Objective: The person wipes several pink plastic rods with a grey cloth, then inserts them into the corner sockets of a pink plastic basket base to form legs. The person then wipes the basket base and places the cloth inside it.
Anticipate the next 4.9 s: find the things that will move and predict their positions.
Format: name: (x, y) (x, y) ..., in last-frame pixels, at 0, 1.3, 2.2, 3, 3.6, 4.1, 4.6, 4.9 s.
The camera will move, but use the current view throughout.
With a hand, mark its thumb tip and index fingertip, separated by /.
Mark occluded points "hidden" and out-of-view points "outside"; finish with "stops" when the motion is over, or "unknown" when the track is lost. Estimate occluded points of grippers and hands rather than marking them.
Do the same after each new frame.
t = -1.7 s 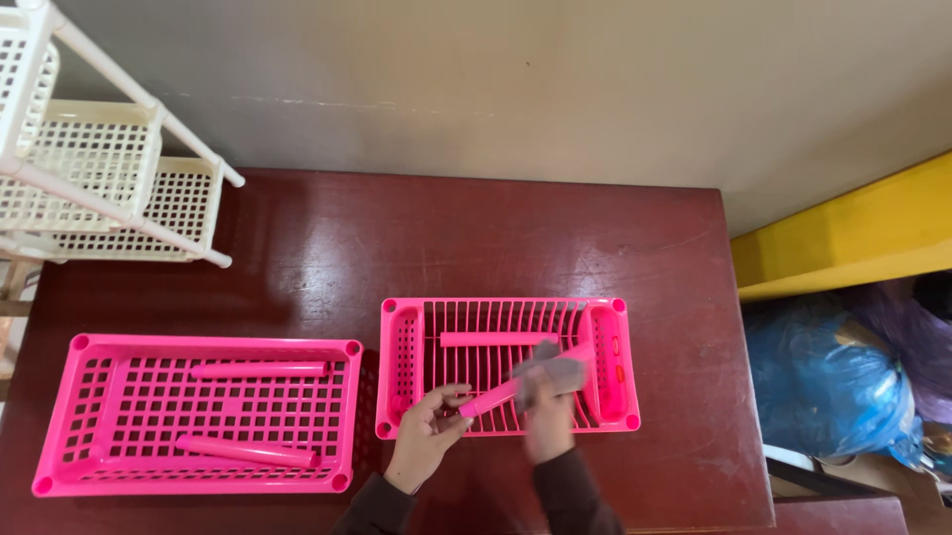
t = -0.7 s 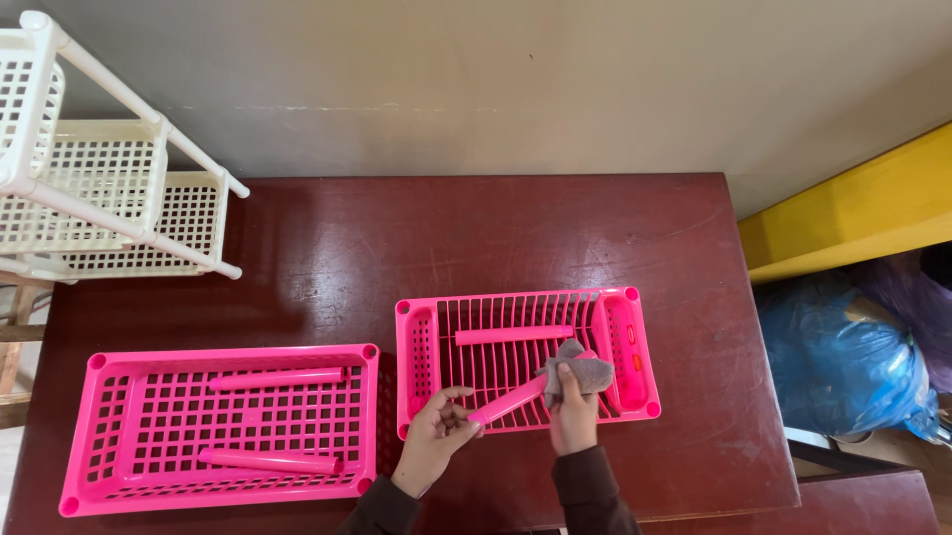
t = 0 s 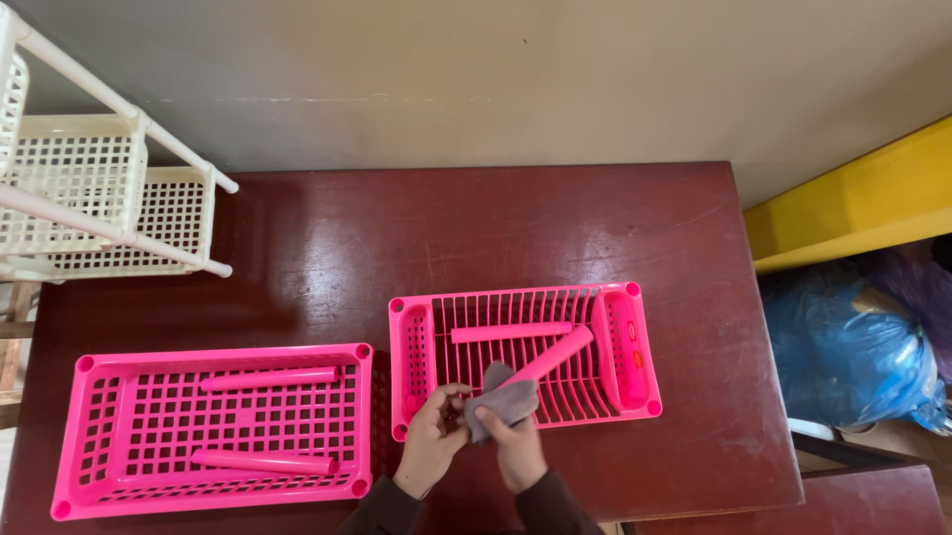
pink plastic rod: (533, 373) (532, 377) (545, 381) (539, 390) (543, 390) (537, 390) (543, 387) (535, 383)
grey cloth: (501, 401) (525, 386) (548, 383) (585, 382) (577, 382) (594, 371) (585, 374) (558, 379)
left hand: (474, 428)/(471, 390) (470, 420)/(466, 404) (481, 428)/(475, 414) (475, 426)/(463, 413) (483, 427)/(472, 411) (475, 423)/(466, 402) (480, 428)/(471, 404) (476, 412)/(475, 399)
right hand: (493, 405)/(500, 386) (509, 390)/(514, 376) (539, 380)/(538, 369) (579, 375)/(573, 363) (565, 378)/(566, 364) (584, 363)/(586, 350) (572, 367)/(569, 358) (539, 378)/(539, 367)

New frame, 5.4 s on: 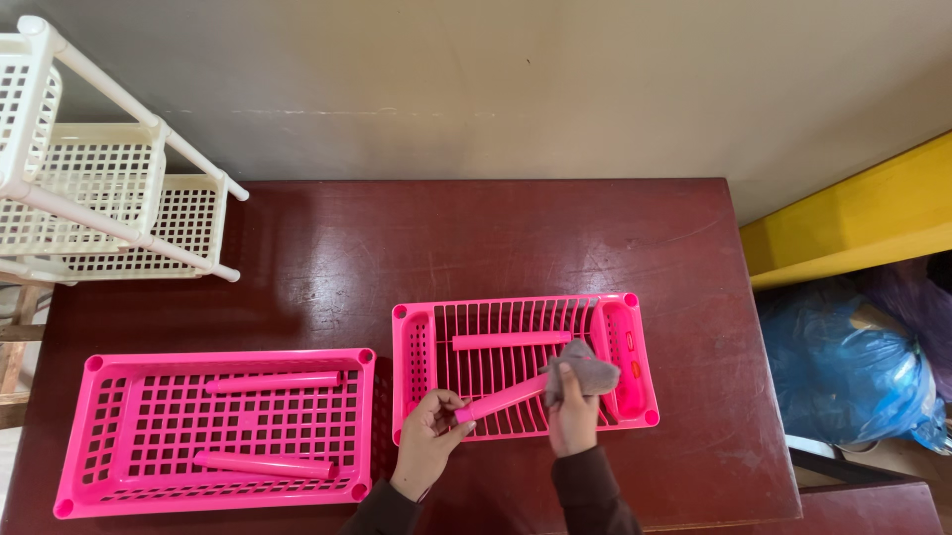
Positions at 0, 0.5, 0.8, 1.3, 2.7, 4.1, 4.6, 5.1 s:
grey cloth: (580, 372) (585, 371) (513, 399) (514, 401) (545, 389) (578, 371) (503, 396) (502, 407)
right hand: (564, 368)/(567, 356) (570, 361)/(570, 349) (501, 400)/(510, 379) (502, 403)/(509, 384) (534, 387)/(537, 370) (572, 363)/(570, 353) (490, 397)/(501, 375) (492, 411)/(502, 388)

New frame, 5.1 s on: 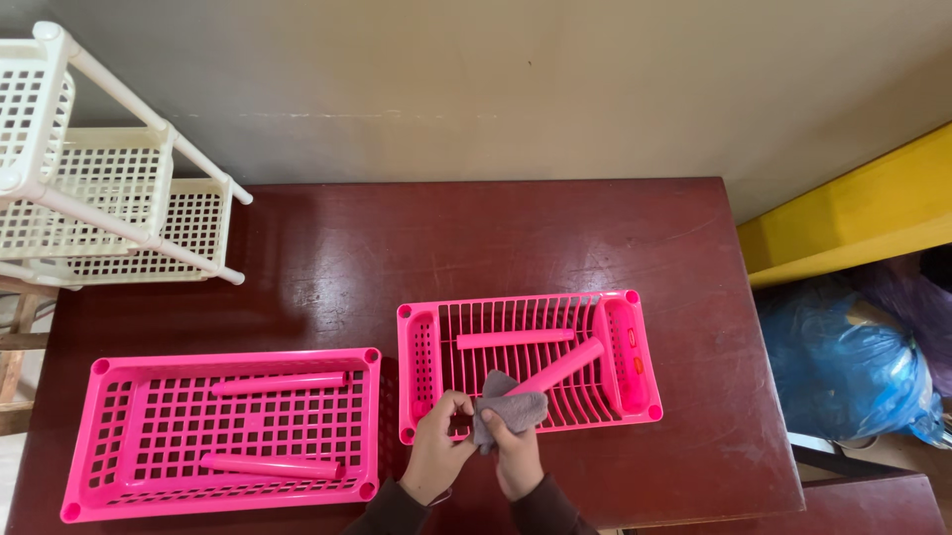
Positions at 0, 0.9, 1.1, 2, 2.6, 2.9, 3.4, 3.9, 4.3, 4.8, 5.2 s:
pink plastic rod: (541, 383) (555, 388) (557, 397) (526, 391) (380, 411) (314, 420) (291, 415) (278, 401) stops
grey cloth: (507, 407) (556, 388) (612, 378) (591, 364) (454, 407) (394, 424) (424, 390) (511, 374) (576, 387) (570, 388) (564, 383)
left hand: (480, 433)/(468, 415) (495, 433)/(483, 419) (501, 435)/(489, 423) (462, 425)/(447, 418) (304, 423)/(301, 405) (236, 430)/(237, 414) (219, 427)/(220, 411) (326, 383)/(318, 357) (464, 368)/(464, 343) (461, 369)/(472, 344) (478, 375)/(474, 357)
right hand: (498, 411)/(507, 389) (545, 386)/(546, 379) (601, 370)/(592, 370) (586, 364)/(578, 354) (452, 417)/(438, 379) (401, 430)/(401, 414) (413, 394)/(423, 377) (531, 372)/(512, 358) (592, 385)/(577, 371) (592, 389)/(566, 381) (585, 382)/(556, 374)

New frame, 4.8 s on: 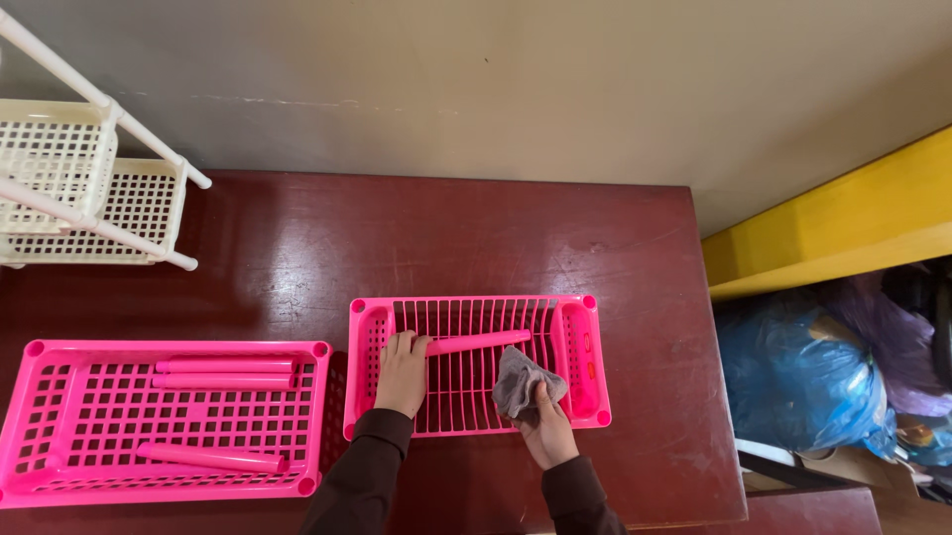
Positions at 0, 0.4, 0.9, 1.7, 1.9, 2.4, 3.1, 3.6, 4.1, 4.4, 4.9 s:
pink plastic rod: (473, 342) (467, 326) (529, 366) (515, 378) (516, 377) (519, 378) (515, 383) (509, 385) (513, 385) (528, 375) (526, 367)
grey cloth: (525, 385) (518, 380) (524, 368) (575, 349) (556, 356) (576, 350) (531, 378) (555, 366) (572, 362) (504, 392) (511, 383)
left hand: (416, 362)/(428, 338) (429, 369)/(427, 350) (478, 422)/(479, 395) (461, 415)/(465, 394) (466, 410)/(468, 389) (467, 412)/(471, 390) (458, 416)/(451, 405) (454, 417)/(447, 410) (455, 416)/(449, 407) (472, 419)/(464, 411) (471, 409)/(466, 407)
right hand: (546, 386)/(522, 378) (538, 379)/(511, 370) (519, 370)/(517, 347) (575, 345)/(567, 336) (554, 351)/(545, 348) (574, 345)/(565, 338) (523, 373)/(520, 366) (549, 362)/(540, 357) (572, 351)/(559, 345) (498, 390)/(497, 376) (511, 376)/(499, 374)

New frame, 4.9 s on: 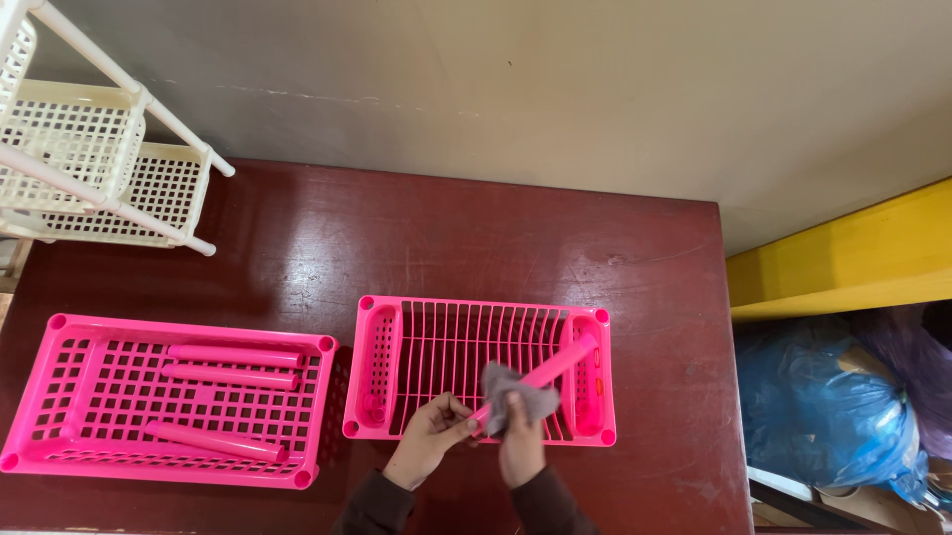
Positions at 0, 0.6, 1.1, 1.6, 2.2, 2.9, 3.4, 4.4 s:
pink plastic rod: (533, 382) (521, 399) (515, 394) (511, 391) (517, 392) (485, 372) (474, 379) (517, 371)
grey cloth: (516, 397) (567, 373) (563, 364) (556, 359) (584, 352) (500, 375) (507, 367) (541, 357)
left hand: (472, 421)/(468, 418) (466, 429)/(462, 424) (468, 428)/(463, 425) (464, 418)/(461, 426) (475, 434)/(466, 425) (429, 388)/(429, 354) (430, 390)/(433, 377) (464, 408)/(467, 389)
right hand: (516, 389)/(505, 386) (583, 371)/(561, 353) (580, 363)/(560, 347) (576, 359)/(550, 344) (590, 347)/(577, 341) (497, 395)/(509, 364) (526, 380)/(522, 349) (550, 344)/(538, 338)

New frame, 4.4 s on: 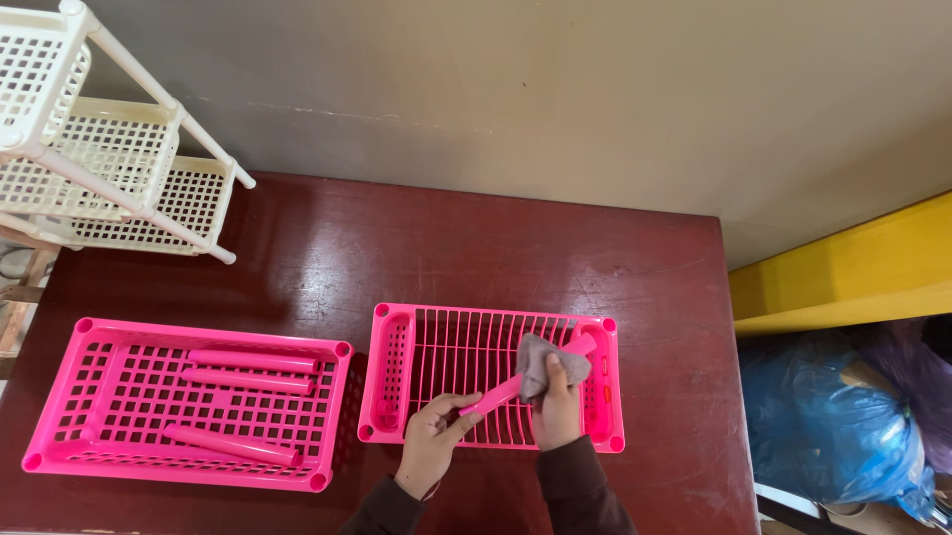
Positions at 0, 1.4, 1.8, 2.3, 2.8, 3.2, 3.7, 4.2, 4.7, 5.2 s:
pink plastic rod: (527, 380) (526, 393) (526, 396) (520, 396) (514, 406) (510, 412) (463, 409) (418, 380) (335, 383) (285, 376)
grey cloth: (549, 367) (562, 379) (569, 377) (578, 370) (576, 375) (575, 384) (552, 380) (557, 377) (602, 358) (595, 383)
left hand: (475, 417)/(478, 398) (467, 416)/(467, 399) (475, 429)/(476, 415) (460, 423)/(468, 410) (465, 441)/(474, 425) (462, 442)/(471, 443) (418, 438)/(432, 439) (393, 438)/(401, 411) (332, 428)/(341, 397) (297, 421)/(300, 391)
right hand: (558, 354)/(546, 348) (555, 371)/(541, 358) (567, 363)/(556, 358) (573, 362)/(566, 351) (575, 368)/(567, 366) (581, 372)/(568, 361) (543, 396)/(561, 364) (563, 399)/(573, 365) (574, 386)/(596, 346) (332, 430)/(347, 382)

